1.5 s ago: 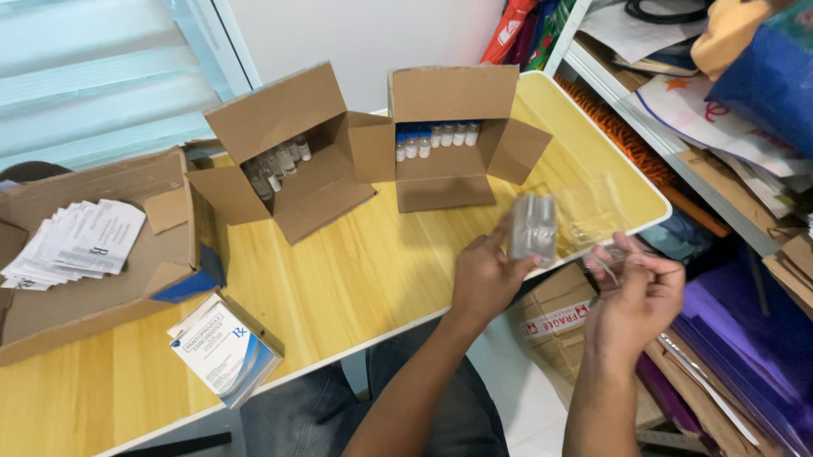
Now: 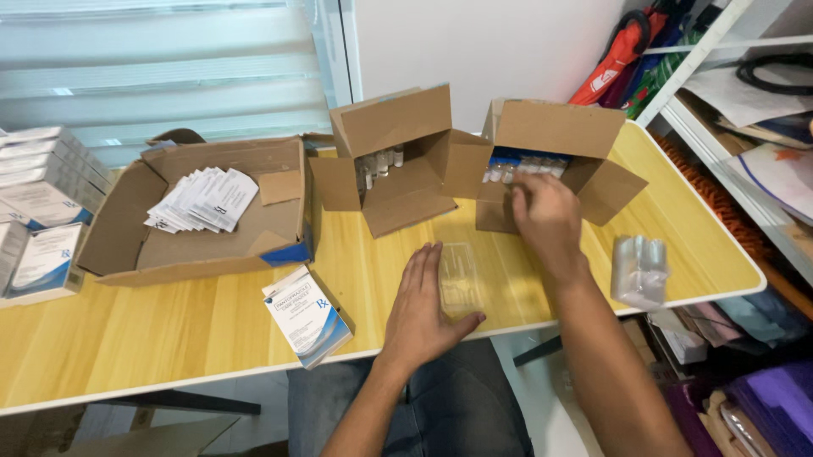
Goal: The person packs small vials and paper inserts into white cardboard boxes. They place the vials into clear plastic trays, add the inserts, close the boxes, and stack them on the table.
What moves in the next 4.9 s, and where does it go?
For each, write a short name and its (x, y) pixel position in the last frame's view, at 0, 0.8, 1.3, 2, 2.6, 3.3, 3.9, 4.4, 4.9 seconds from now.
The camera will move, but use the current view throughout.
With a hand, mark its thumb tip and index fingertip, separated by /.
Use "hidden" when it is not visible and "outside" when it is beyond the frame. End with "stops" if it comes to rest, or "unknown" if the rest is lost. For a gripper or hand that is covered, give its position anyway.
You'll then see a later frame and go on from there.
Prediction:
single clear plastic tray: (460, 277) (457, 278) (458, 273) (425, 262) (419, 260) (421, 254) (423, 257) (414, 253) (408, 260)
blue-capped vial: hidden (508, 177) (488, 208) (443, 249) (436, 251) (452, 228) (453, 233) (448, 250) (452, 250)
left hand: (478, 316)/(433, 244) (477, 318)/(431, 245) (473, 312)/(433, 247) (451, 299)/(406, 241) (442, 294)/(392, 237) (439, 296)/(410, 240) (413, 277)/(379, 246) (409, 280)/(383, 251) (391, 268)/(377, 239)
right hand: (518, 190)/(516, 177) (513, 182)/(522, 168) (494, 200)/(489, 191) (456, 245)/(444, 232) (451, 251)/(440, 228) (468, 225)/(463, 205) (469, 228)/(462, 210) (461, 247)/(455, 231) (467, 244)/(459, 229)

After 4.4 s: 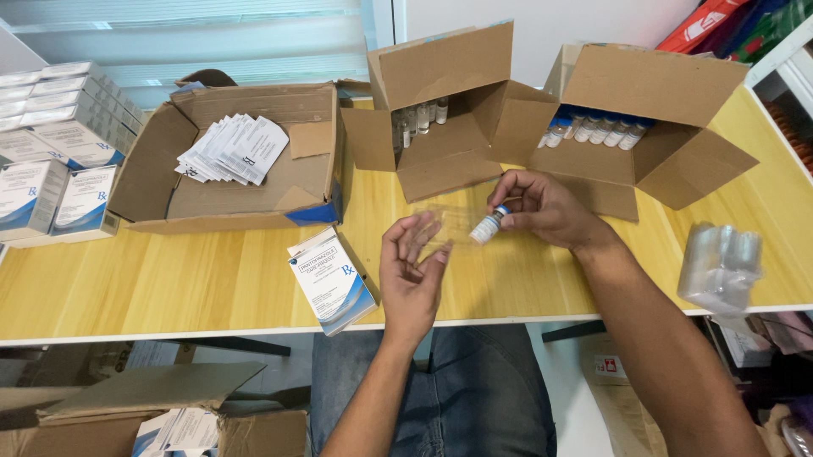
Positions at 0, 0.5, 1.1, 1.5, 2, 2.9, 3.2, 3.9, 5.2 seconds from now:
single clear plastic tray: (450, 226) (442, 232) (460, 237) (454, 240) (449, 230) (439, 227) (432, 239) (435, 242) (424, 235)
blue-capped vial: (488, 225) (494, 226) (474, 247) (466, 255) (458, 237) (457, 237) (454, 244) (456, 248) (448, 242)
left hand: (441, 255)/(416, 220) (422, 240)/(410, 206) (439, 240)/(427, 205) (435, 242)/(427, 208) (456, 250)/(418, 204) (465, 263)/(412, 201) (468, 267)/(413, 203) (474, 276)/(417, 211) (463, 263)/(412, 208)
right hand: (504, 223)/(499, 203) (512, 220)/(504, 203) (483, 242)/(473, 226) (476, 248)/(465, 234) (469, 248)/(458, 218) (460, 227)/(460, 181) (450, 207)/(449, 193) (407, 125)/(405, 112) (440, 194)/(433, 188)

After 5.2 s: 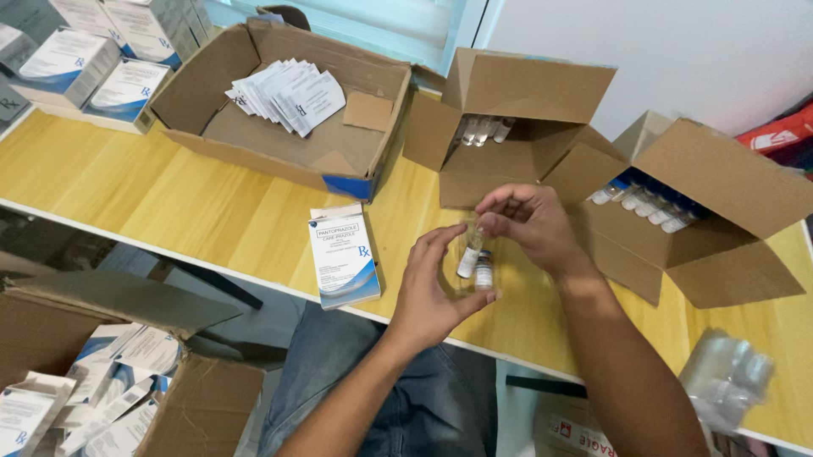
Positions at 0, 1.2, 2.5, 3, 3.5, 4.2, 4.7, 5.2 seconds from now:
single clear plastic tray: (476, 260) (454, 264) (451, 279) (451, 279) (451, 279) hidden hidden hidden
blue-capped vial: (484, 270) (474, 267) (467, 272) (467, 272) (467, 272) hidden hidden hidden
clear glass ampoule: (470, 255) (452, 265) (445, 276) (445, 276) (445, 276) hidden hidden hidden
folded Rx paper insert: hidden hidden (390, 150) (468, 229) (475, 214) (464, 250) (461, 251) (459, 246)
left hand: (489, 295)/(460, 224) (487, 290)/(446, 220) (353, 168)/(345, 159) (438, 239)/(436, 220) (448, 243)/(438, 228) (472, 295)/(442, 245) (462, 290)/(444, 266) (441, 283)/(432, 251)
right hand: (488, 219)/(483, 210) (467, 237)/(461, 187) (460, 220)/(464, 178) (493, 209)/(490, 203) (484, 208)/(483, 194) (463, 243)/(463, 208) (461, 240)/(460, 204) (467, 229)/(474, 218)

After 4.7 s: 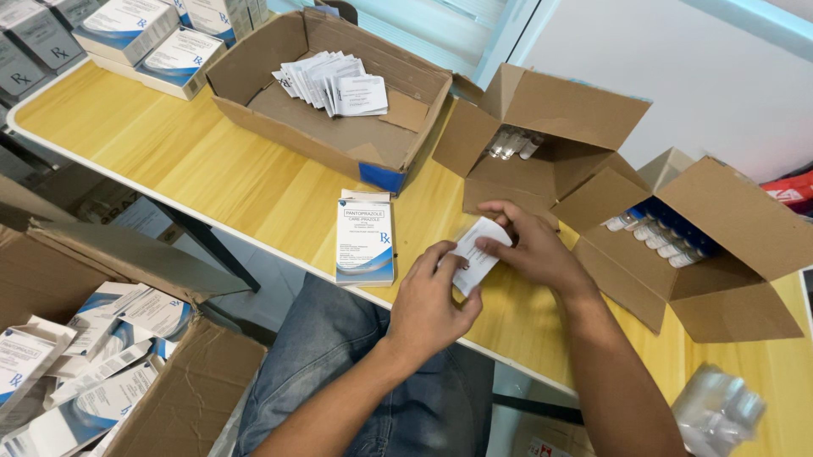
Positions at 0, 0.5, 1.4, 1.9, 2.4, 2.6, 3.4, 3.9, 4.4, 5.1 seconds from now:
left hand: (477, 290)/(462, 265) (457, 280)/(454, 247) (463, 276)/(445, 231) (455, 279)/(447, 230) (460, 287)/(446, 240) (463, 287)/(448, 243) (466, 290)/(447, 247) (459, 283)/(449, 238) (465, 285)/(446, 239) (458, 282)/(441, 239)
right hand: (479, 245)/(482, 211) (486, 235)/(493, 227) (497, 221)/(495, 217) (473, 245)/(478, 228) (494, 223)/(487, 235) (475, 249)/(484, 241) (473, 272)/(481, 250) (474, 257)/(470, 231) (486, 295)/(470, 255) (479, 292)/(463, 248)

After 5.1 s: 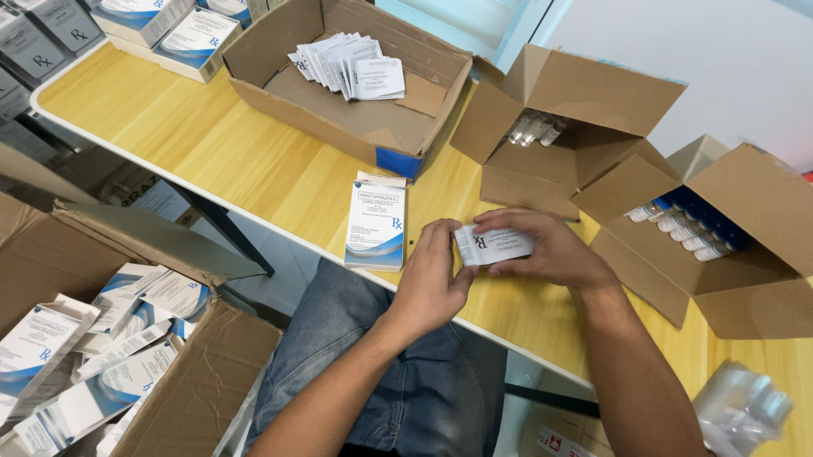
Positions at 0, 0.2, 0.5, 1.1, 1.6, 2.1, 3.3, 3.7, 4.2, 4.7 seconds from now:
white and blue medicine box: (376, 223) (376, 223) (376, 223) (403, 222) (417, 250) (417, 254) (412, 250) (412, 251) (413, 247) (395, 259)
left hand: (471, 267)/(455, 224) (470, 267)/(457, 223) (472, 266)/(455, 217) (412, 271)/(389, 195) (450, 293)/(457, 218) (443, 291)/(458, 224) (466, 280)/(456, 244) (452, 251)/(452, 222) (454, 268)/(444, 223) (437, 271)/(438, 232)
right hand: (492, 278)/(477, 233) (492, 277)/(477, 243) (492, 274)/(478, 243) (494, 268)/(479, 238) (510, 293)/(486, 258) (503, 282)/(482, 253) (490, 284)/(473, 257) (494, 291)/(475, 269) (484, 279)/(468, 252) (484, 262)/(473, 235)

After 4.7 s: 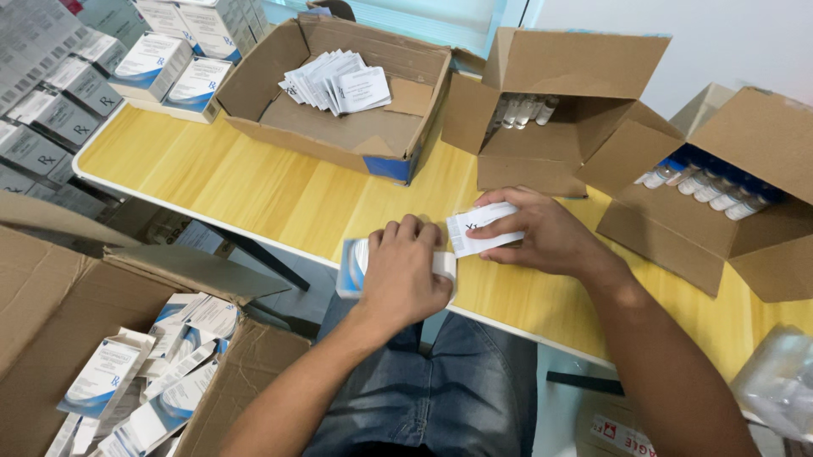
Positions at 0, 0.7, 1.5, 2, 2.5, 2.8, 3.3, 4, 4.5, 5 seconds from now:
folded Rx paper insert: (485, 228) (483, 248) (480, 223) (482, 230) (476, 227) (473, 224) (468, 228) (466, 226) (473, 232) (475, 232)
white and blue medicine box: (394, 269) (393, 257) (399, 242) (403, 237) (403, 238) (402, 233) (399, 231) (398, 232) (406, 235) (408, 234)
left hand: (438, 276)/(434, 236) (440, 236)/(432, 224) (435, 202)/(427, 198) (442, 199)/(435, 192) (441, 193)/(435, 189) (439, 194)/(437, 193) (434, 197)/(433, 192) (434, 199)/(432, 193) (443, 200)/(440, 194) (427, 274)/(408, 193)
right hand: (486, 261)/(470, 235) (494, 282)/(474, 255) (473, 256)/(461, 227) (477, 261)/(465, 232) (475, 257)/(456, 227) (471, 250)/(453, 229) (464, 254)/(467, 231) (459, 253)/(453, 233) (458, 243)/(462, 216) (460, 243)/(457, 222)

